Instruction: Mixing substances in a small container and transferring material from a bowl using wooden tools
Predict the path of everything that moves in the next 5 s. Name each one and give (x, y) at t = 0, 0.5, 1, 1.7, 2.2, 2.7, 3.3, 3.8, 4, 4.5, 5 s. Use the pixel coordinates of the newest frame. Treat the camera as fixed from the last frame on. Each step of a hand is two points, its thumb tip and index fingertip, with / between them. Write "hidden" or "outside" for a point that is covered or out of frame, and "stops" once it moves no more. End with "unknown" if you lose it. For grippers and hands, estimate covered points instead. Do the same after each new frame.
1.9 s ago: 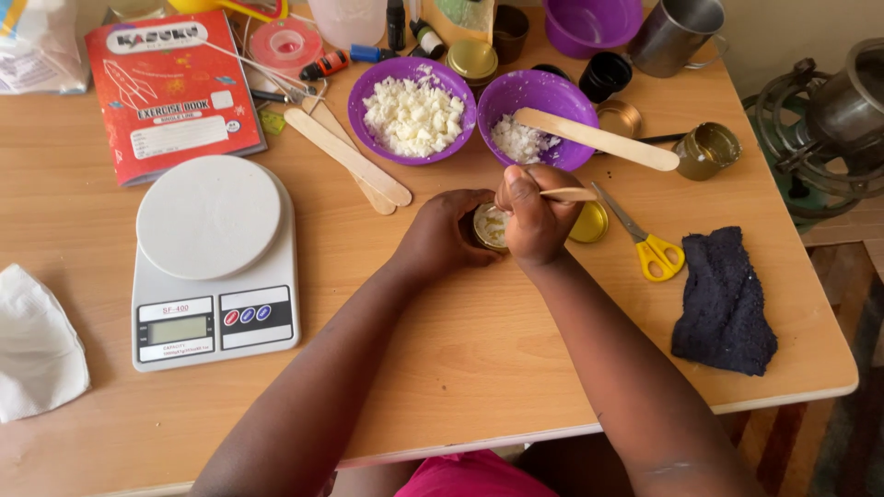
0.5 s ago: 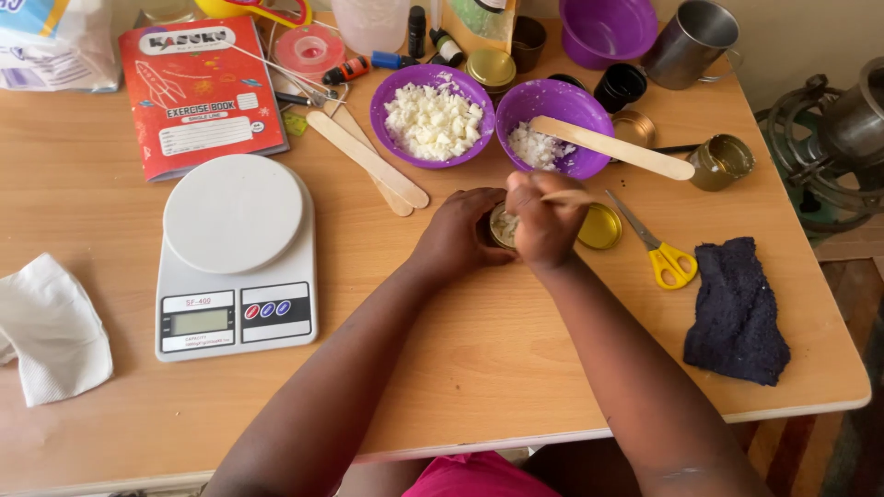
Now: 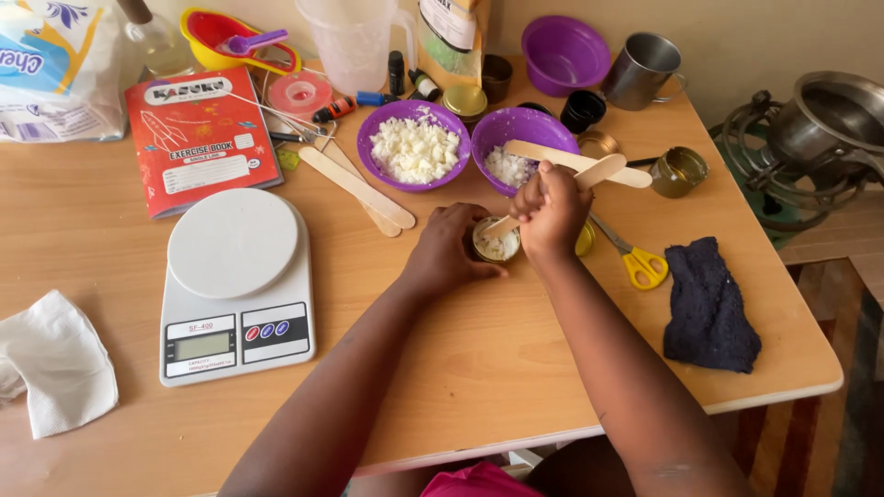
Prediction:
flat wooden craft stick: (554, 195) (557, 215) (538, 191) (516, 250) (519, 231) (574, 199) (561, 212) (528, 240) (526, 241) (528, 212) (557, 195)
right hand: (538, 166)/(551, 204) (533, 194)/(542, 230) (512, 170)/(520, 210) (486, 219)/(508, 258) (481, 208)/(495, 241) (557, 169)/(566, 210) (532, 194)/(543, 228) (496, 213)/(514, 252) (491, 216)/(512, 252) (493, 193)/(500, 231) (550, 161)/(558, 200)

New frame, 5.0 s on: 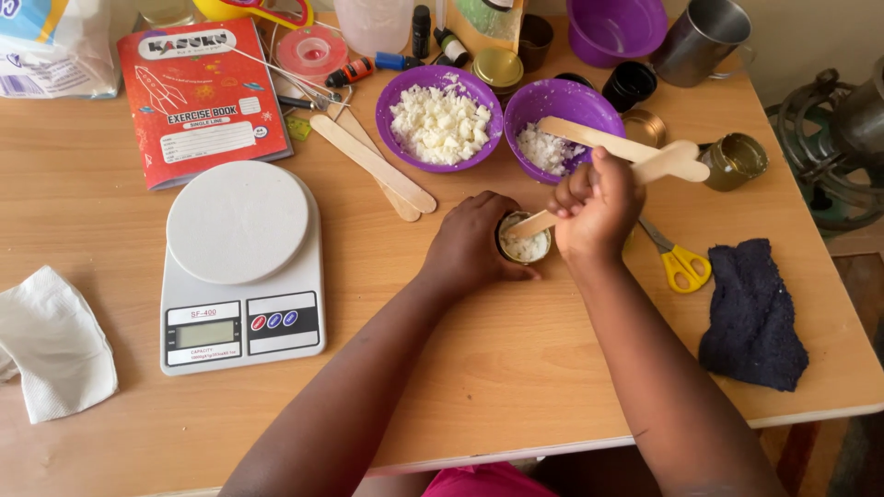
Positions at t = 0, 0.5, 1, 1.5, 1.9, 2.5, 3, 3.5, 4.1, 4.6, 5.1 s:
flat wooden craft stick: (602, 192) (589, 220) (593, 206) (584, 189) (603, 193) (600, 217) (556, 215) (597, 203) (599, 215) (579, 230) (563, 231)
right hand: (598, 152)/(602, 197) (562, 189)/(561, 234) (570, 176)/(561, 218) (553, 155)/(561, 201) (599, 156)/(604, 199) (571, 183)/(568, 230) (527, 187)/(523, 230) (577, 167)/(580, 217) (577, 187)/(572, 228) (548, 202)/(557, 239) (528, 198)/(537, 238)

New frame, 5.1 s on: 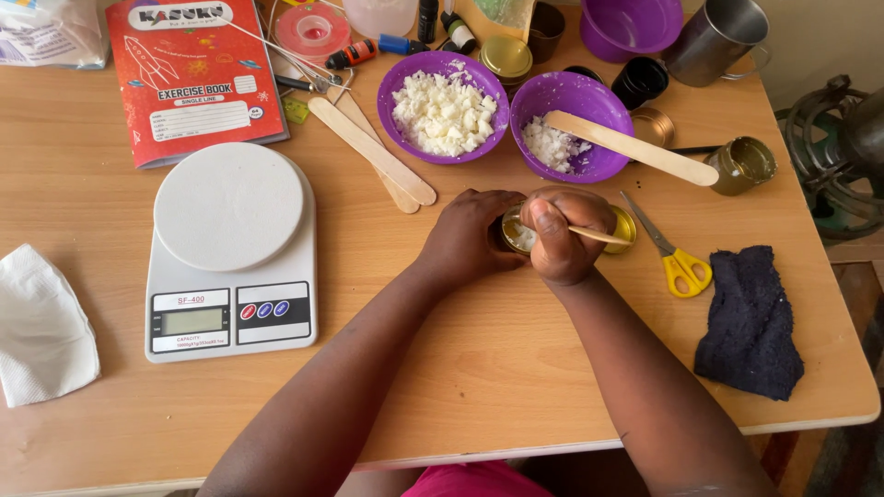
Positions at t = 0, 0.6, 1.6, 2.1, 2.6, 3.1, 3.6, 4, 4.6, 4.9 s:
flat wooden craft stick: (569, 229) (598, 185) (583, 185) (626, 202) (586, 220) (607, 182) (610, 211) (612, 216) (570, 213) (608, 178)
right hand: (534, 194)/(541, 236) (567, 153)/(573, 197) (543, 189)/(557, 215) (599, 169)/(597, 215) (550, 190)/(554, 233) (587, 152)/(594, 194) (579, 177)/(577, 223) (585, 186)/(580, 230) (525, 189)/(526, 225) (583, 153)/(590, 193)

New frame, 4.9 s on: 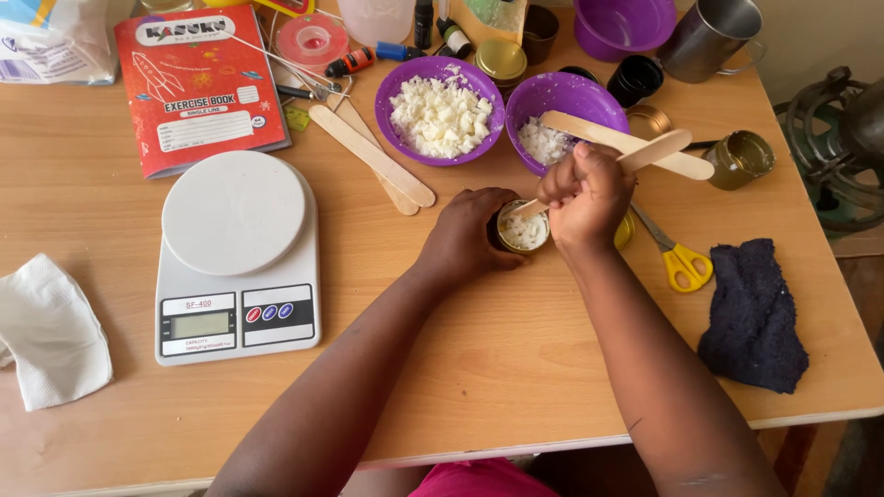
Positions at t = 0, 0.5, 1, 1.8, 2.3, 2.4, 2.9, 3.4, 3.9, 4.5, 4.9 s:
small gold tin with wax: (521, 226) (522, 223) (523, 219) (577, 117) (588, 112) (584, 110) (585, 109) (587, 111) hidden hidden hidden
flat wooden craft stick: (601, 175) (609, 206) (594, 212) (652, 170) (653, 172) (665, 180) (648, 179) (642, 169) (652, 176) (645, 176) (673, 161)
left hand: (522, 264)/(519, 201) (516, 261)/(518, 183) (515, 246)/(525, 188) (546, 126)/(594, 87) (573, 113)/(612, 98) (577, 111)/(611, 94) (580, 114)/(608, 93) (579, 119)/(612, 96) (584, 116)/(608, 92) (571, 106)/(602, 84) (580, 112)/(615, 95)
right hand: (575, 152)/(584, 190) (581, 175)/(580, 219) (560, 185)/(554, 226) (631, 131)/(618, 128) (629, 141)/(617, 146) (639, 146)/(629, 150) (621, 143)/(610, 146) (626, 133)/(609, 141) (636, 146)/(620, 155) (617, 147)/(608, 155) (672, 125)/(635, 146)

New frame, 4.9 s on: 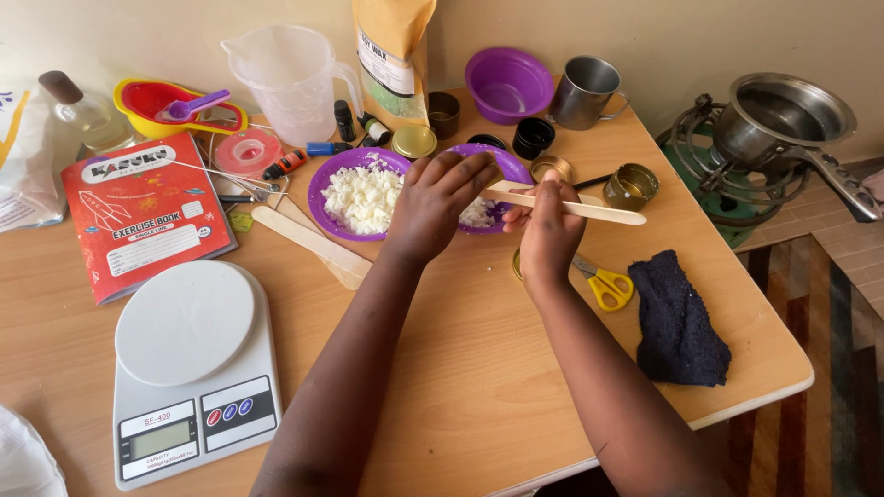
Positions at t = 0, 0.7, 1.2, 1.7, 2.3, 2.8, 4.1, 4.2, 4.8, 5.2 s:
small gold tin with wax: hidden hidden (458, 209) (464, 291) (459, 282) stops
flat wooden craft stick: (562, 206) (558, 204) (584, 215) (522, 233) (503, 236) (491, 261) (492, 238) (496, 237) (484, 281) (505, 241)
left hand: (475, 180)/(497, 164) (471, 175)/(491, 158) (445, 233)/(446, 181) (486, 320)/(444, 256) (488, 308)/(457, 254) (481, 302)/(457, 255) stops
right hand: (552, 178)/(530, 198) (562, 177)/(543, 197) (609, 176)/(573, 193) (500, 192)/(498, 224) (519, 184)/(507, 226) (505, 229)/(506, 274) (513, 193)/(513, 238) (519, 185)/(518, 236) (478, 255)/(484, 288) (525, 190)/(527, 228)

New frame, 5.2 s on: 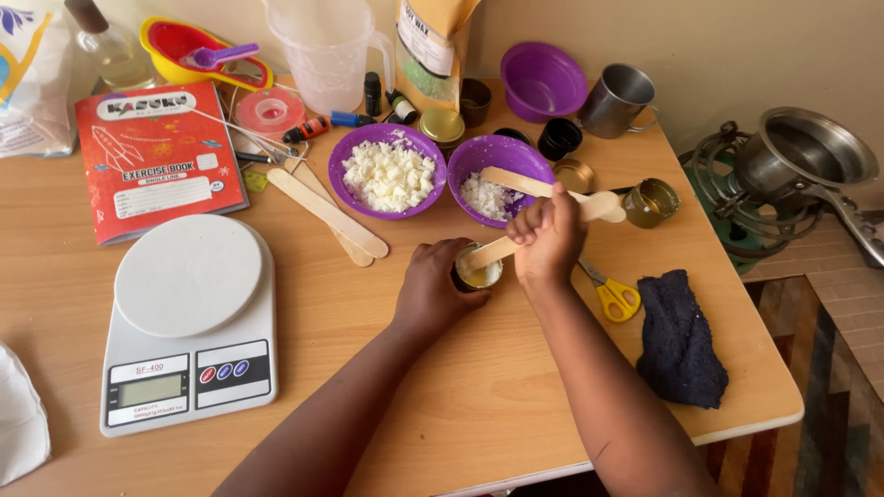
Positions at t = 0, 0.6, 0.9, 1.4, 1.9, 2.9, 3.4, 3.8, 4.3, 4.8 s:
small gold tin with wax: (477, 268) (435, 261) (425, 252) (415, 285) stops
flat wooden craft stick: (540, 233) (482, 248) stops
dark navy cloth: (681, 342) (681, 342) (675, 329) (628, 327) (516, 344) (509, 389) (525, 377) (554, 392) (543, 375) (482, 313)
left hand: (494, 293)/(476, 245) (453, 272)/(407, 244) (462, 266)/(396, 235) (500, 298)/(500, 313) (502, 309)/(497, 296) (508, 370)/(507, 373) (522, 345)/(488, 365) (596, 280)/(518, 315) (575, 377)/(561, 299) (481, 310)/(487, 269)
right hand: (554, 188)/(549, 227) (647, 207)/(684, 188) (638, 322)/(685, 288) (686, 331)/(682, 332) (556, 328)/(548, 321) (563, 362)/(555, 368) (619, 363)/(613, 377) (679, 336)/(682, 349) (558, 303)/(567, 260) (503, 253)/(505, 230)

